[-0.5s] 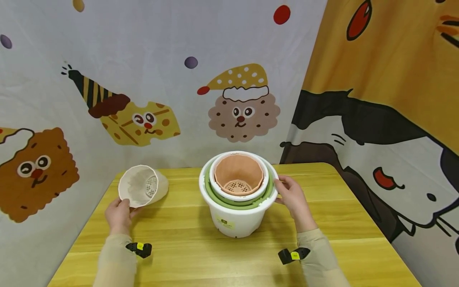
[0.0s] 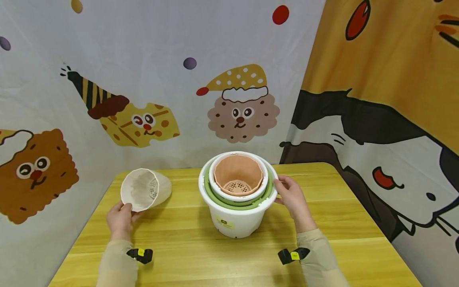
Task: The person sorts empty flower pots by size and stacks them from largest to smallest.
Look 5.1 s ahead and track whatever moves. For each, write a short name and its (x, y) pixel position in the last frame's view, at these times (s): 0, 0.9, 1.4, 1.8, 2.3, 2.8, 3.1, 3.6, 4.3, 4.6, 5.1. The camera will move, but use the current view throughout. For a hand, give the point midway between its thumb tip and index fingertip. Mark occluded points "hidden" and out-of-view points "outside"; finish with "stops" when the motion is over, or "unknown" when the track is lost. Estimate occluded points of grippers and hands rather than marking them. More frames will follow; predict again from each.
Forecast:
small cream ribbed flower pot: (145, 189) (151, 188) (156, 179) (161, 169) (168, 158) (182, 147) (191, 145) (203, 146) (214, 153) (218, 156) (222, 161)
left hand: (129, 203) (133, 201) (137, 191) (140, 179) (147, 166) (160, 153) (168, 150) (179, 148) (192, 151) (196, 150) (201, 151)

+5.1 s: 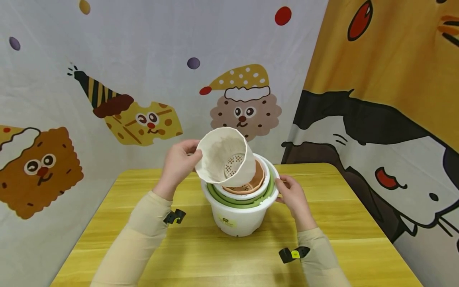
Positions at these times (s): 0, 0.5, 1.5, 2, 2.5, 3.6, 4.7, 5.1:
small cream ribbed flower pot: (225, 158) (232, 160) (239, 165) stops
left hand: (205, 147) (211, 149) (219, 159) (218, 160) (218, 159) (214, 157) (237, 182) (236, 179)

